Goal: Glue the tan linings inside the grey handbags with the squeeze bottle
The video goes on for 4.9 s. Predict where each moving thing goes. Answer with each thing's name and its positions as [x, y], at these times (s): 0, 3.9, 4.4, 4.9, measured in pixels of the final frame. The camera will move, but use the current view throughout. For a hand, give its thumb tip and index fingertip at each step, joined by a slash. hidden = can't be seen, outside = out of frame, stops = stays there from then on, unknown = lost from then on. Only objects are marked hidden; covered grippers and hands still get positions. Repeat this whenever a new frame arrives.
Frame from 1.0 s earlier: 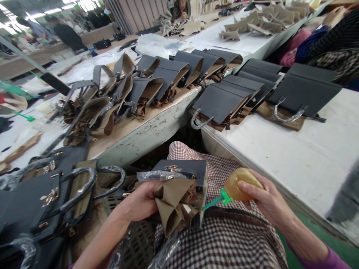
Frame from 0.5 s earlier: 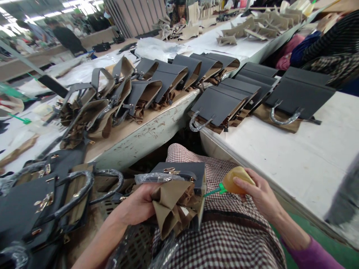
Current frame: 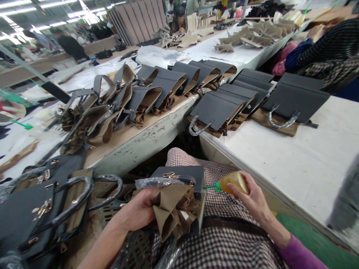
glue squeeze bottle with green nozzle: [233, 183] hidden hidden [209, 157]
grey handbag with tan lining: [178, 197] hidden hidden [286, 125]
grey handbag with tan lining: [29, 214] outside [3, 233] [127, 229]
left hand: [181, 215]/[180, 222] [86, 203]/[74, 201] unknown

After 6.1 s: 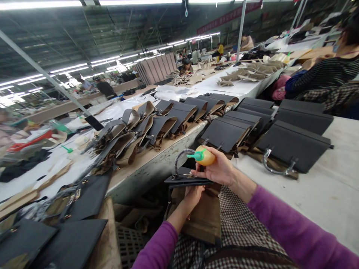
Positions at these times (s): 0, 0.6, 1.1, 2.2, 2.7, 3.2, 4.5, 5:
glue squeeze bottle with green nozzle: [205, 155] [211, 151] [212, 149] [247, 196] [254, 188] [271, 184] [249, 170] [255, 181]
grey handbag with tan lining: [195, 202] [200, 202] [201, 193] [201, 204] [198, 200] hidden [200, 214] [199, 214]
left hand: [203, 189]/[204, 183] [198, 211]/[201, 191] [185, 178]/[189, 187] [210, 208]/[206, 211] unknown
right hand: [202, 149]/[200, 152] [209, 145]/[206, 148] [211, 142]/[205, 146] [245, 184]/[232, 196] [254, 171]/[237, 185] [272, 178]/[262, 172] [242, 173]/[246, 160] [247, 184]/[249, 170]

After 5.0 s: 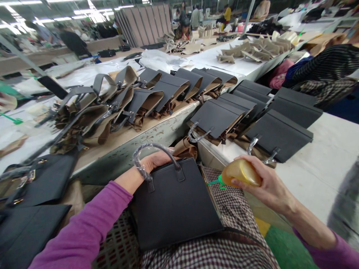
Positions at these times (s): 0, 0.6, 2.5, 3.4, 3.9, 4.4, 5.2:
glue squeeze bottle with green nozzle: [240, 174] [245, 190] [237, 183] [240, 190] [243, 197] [244, 204] [242, 205]
grey handbag with tan lining: [176, 204] [176, 204] hidden [180, 209] [180, 210] [184, 219] [178, 228]
right hand: [231, 178]/[235, 162] [236, 197]/[237, 178] [232, 183]/[235, 175] [235, 190]/[237, 182] [239, 197]/[239, 187] [241, 202]/[241, 193] [237, 204]/[241, 193]

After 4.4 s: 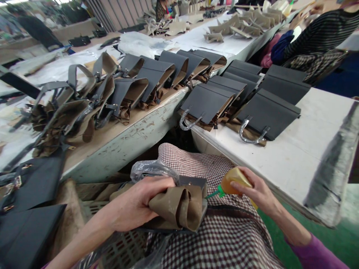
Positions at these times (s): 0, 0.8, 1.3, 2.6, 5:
glue squeeze bottle with green nozzle: [234, 182] [232, 182] [231, 182] [238, 198] [249, 172]
grey handbag with tan lining: [174, 202] [170, 210] [169, 211] [171, 210] [135, 175]
left hand: [169, 203]/[165, 208] [164, 221]/[161, 226] [163, 222]/[160, 227] [166, 218]/[163, 224] [115, 196]/[116, 172]
right hand: [231, 180]/[231, 173] [228, 183]/[232, 172] [227, 177]/[229, 175] [236, 191]/[228, 191] [257, 165]/[228, 166]

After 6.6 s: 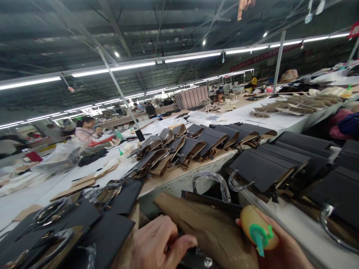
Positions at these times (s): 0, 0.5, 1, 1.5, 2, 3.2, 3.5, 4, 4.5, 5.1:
glue squeeze bottle with green nozzle: [258, 228] [282, 244] [312, 263] [341, 257] [316, 231] [246, 200] [258, 199] [314, 225] [298, 215] [295, 212]
grey handbag with tan lining: [208, 232] [217, 225] [222, 222] [211, 255] outside [226, 233] [224, 233] [224, 261] outside outside
left hand: [197, 242]/[185, 245] [231, 243]/[230, 223] [220, 212]/[223, 210] [211, 203]/[212, 200] [228, 206]/[226, 205] [223, 219]/[237, 193] [226, 221]/[242, 210] [221, 213]/[222, 203] [233, 211]/[233, 203] [235, 214]/[236, 203]

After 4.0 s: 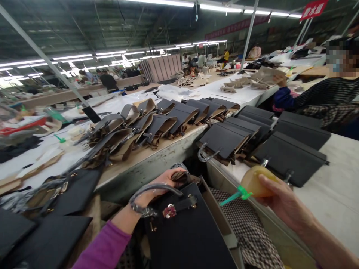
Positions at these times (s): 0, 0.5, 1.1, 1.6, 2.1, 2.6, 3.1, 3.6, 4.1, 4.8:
glue squeeze bottle with green nozzle: [259, 182] [249, 177] [247, 175] [253, 185] [264, 201] [270, 211] [268, 203] [252, 191] [247, 191] [248, 197]
grey handbag with tan lining: [188, 232] [199, 237] [200, 236] [201, 236] [201, 236] [198, 216] [195, 198] [195, 199] [196, 199] [197, 204]
left hand: [187, 190]/[188, 180] [198, 185]/[199, 176] [200, 186]/[201, 176] [200, 188]/[202, 177] [201, 190]/[203, 178] unknown
right hand: [258, 176]/[252, 174] [244, 179]/[249, 167] [239, 177]/[246, 166] [246, 186]/[249, 175] [255, 202]/[257, 190] [262, 208]/[261, 199] [266, 198]/[264, 194] [248, 188]/[253, 185] [240, 191]/[247, 183] [243, 196]/[246, 190]

